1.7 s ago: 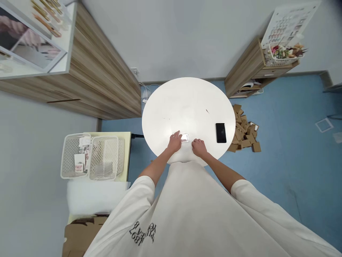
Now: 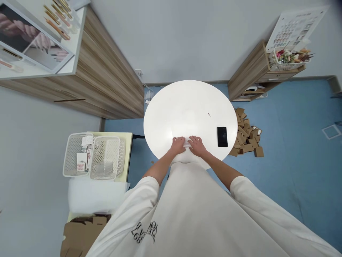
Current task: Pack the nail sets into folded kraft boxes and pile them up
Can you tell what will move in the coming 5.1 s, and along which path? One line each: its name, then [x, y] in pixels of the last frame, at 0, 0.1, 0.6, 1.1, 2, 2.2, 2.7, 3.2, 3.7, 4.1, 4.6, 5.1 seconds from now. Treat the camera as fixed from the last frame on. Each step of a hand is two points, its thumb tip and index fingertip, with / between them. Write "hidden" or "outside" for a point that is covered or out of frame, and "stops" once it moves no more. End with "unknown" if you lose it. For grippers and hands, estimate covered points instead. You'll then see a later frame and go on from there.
white bubble wrap sheet: [186, 137] [186, 139] [185, 136] [185, 133] [185, 137] [185, 138] [186, 133] [185, 132] [185, 134] [184, 133] [179, 132] [178, 132]
left hand: [184, 148]/[185, 142] [184, 151]/[185, 144] [182, 144]/[183, 142] [181, 145]/[185, 135] [182, 152]/[186, 141] [183, 152]/[185, 143] [182, 143]/[185, 136] [181, 143]/[184, 134] [181, 145]/[185, 137] [181, 149]/[186, 142] [177, 145]/[182, 136] [174, 144]/[170, 140]
right hand: [191, 147]/[188, 142] [191, 150]/[187, 145] [188, 143]/[187, 142] [187, 138]/[187, 135] [189, 151]/[186, 143] [188, 152]/[187, 145] [190, 140]/[190, 134] [194, 142]/[197, 136] [192, 141]/[197, 140] [191, 141]/[196, 139] [185, 143]/[185, 139] [185, 145]/[183, 139]

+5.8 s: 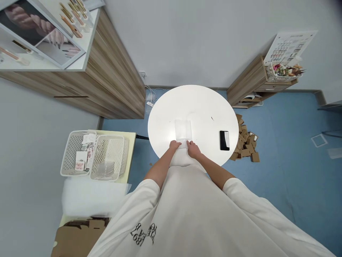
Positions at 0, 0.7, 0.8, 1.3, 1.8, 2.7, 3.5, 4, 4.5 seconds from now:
white bubble wrap sheet: [183, 133] [187, 132] [188, 132] [187, 133] [188, 134] [186, 134] [185, 140] [184, 137] [185, 135]
left hand: [181, 144]/[178, 143] [188, 145]/[186, 142] [187, 144]/[187, 142] [184, 149]/[188, 141] [186, 150]/[189, 142] [185, 147]/[185, 137] [184, 148]/[184, 142] [183, 144]/[183, 137] [182, 148]/[187, 138]
right hand: [190, 150]/[187, 141] [192, 154]/[188, 146] [193, 153]/[188, 146] [193, 154]/[188, 147] [194, 151]/[188, 146] [189, 135]/[188, 133] [189, 148]/[187, 142] [187, 135]/[185, 133] [189, 138]/[188, 134]

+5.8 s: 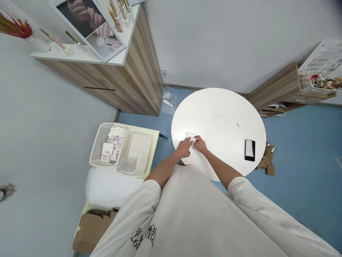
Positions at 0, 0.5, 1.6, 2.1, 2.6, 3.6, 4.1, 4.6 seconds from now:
brown kraft folding box: [93, 229] [93, 229] [93, 229] [93, 229] [93, 229] [104, 228] [90, 241] [87, 246]
left hand: [188, 152]/[192, 141] [189, 154]/[193, 142] [197, 183]/[197, 172] [173, 210]/[170, 197] [127, 241]/[120, 235] [114, 253]/[115, 246] outside outside
right hand: [195, 143]/[194, 138] [196, 145]/[195, 139] [209, 176]/[205, 169] [185, 194]/[180, 188] [137, 225]/[132, 218] [119, 237]/[116, 233] [102, 253]/[102, 250] outside

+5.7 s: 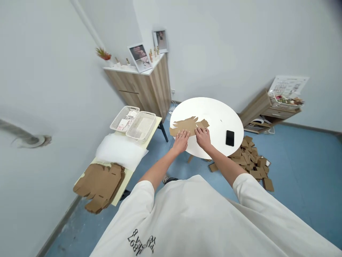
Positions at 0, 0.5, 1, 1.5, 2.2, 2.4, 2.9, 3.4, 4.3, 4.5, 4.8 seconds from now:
brown kraft folding box: [188, 127] [202, 127] stops
left hand: [185, 142]/[190, 132] [195, 137]/[202, 134] [193, 136]/[199, 135] [197, 138]/[201, 134] [197, 136]/[203, 130] [197, 135]/[203, 129] [198, 135]/[202, 130] [192, 133]/[197, 127] [192, 132]/[194, 129] [196, 133]/[197, 127] [196, 135]/[197, 131]
right hand: [197, 136]/[194, 128] [209, 138]/[207, 134] [207, 138]/[205, 136] [206, 138]/[205, 138] [210, 126]/[209, 125] [211, 125]/[210, 125] [206, 132]/[206, 128] [204, 136]/[205, 128] stops

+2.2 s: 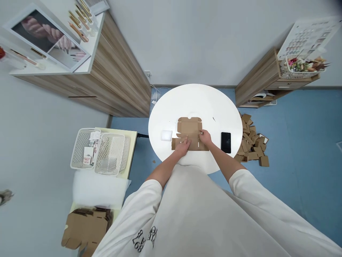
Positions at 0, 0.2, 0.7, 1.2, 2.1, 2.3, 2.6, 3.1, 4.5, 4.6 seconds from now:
left hand: [186, 151]/[192, 140] [185, 151]/[192, 139] [186, 151]/[191, 142] [178, 151]/[183, 141] [178, 148]/[180, 142] [182, 151]/[184, 141] [184, 152]/[184, 145] [181, 151]/[182, 147] [181, 151]/[186, 139] [181, 151]/[186, 139]
right hand: [200, 134]/[199, 130] [201, 133]/[200, 132] [195, 146]/[195, 138] [194, 151]/[194, 138] [193, 150]/[194, 137] [193, 150]/[194, 138] [194, 151]/[194, 138] [193, 152]/[194, 138] [202, 149]/[204, 139] [203, 150]/[202, 140]

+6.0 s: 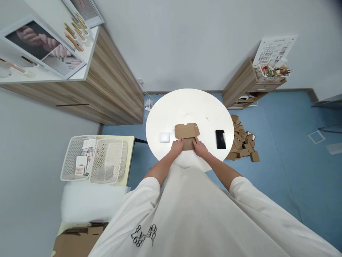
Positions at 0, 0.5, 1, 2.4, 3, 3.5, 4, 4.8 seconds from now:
white bubble wrap sheet: [165, 137] [165, 137] [165, 137] [190, 143] [189, 143] [190, 144] [190, 144] hidden
left hand: [181, 149]/[185, 138] [176, 140]/[176, 135] [165, 138]/[160, 136] [190, 145]/[186, 141] [192, 152]/[193, 149] [177, 137]/[173, 133] [178, 130]/[179, 131] [180, 137]/[181, 137]
right hand: [196, 150]/[193, 141] [196, 149]/[192, 138] [196, 148]/[192, 138] [196, 148]/[193, 138] [195, 148]/[193, 138] [198, 138]/[201, 131] [201, 130]/[199, 130] [199, 134]/[195, 137]

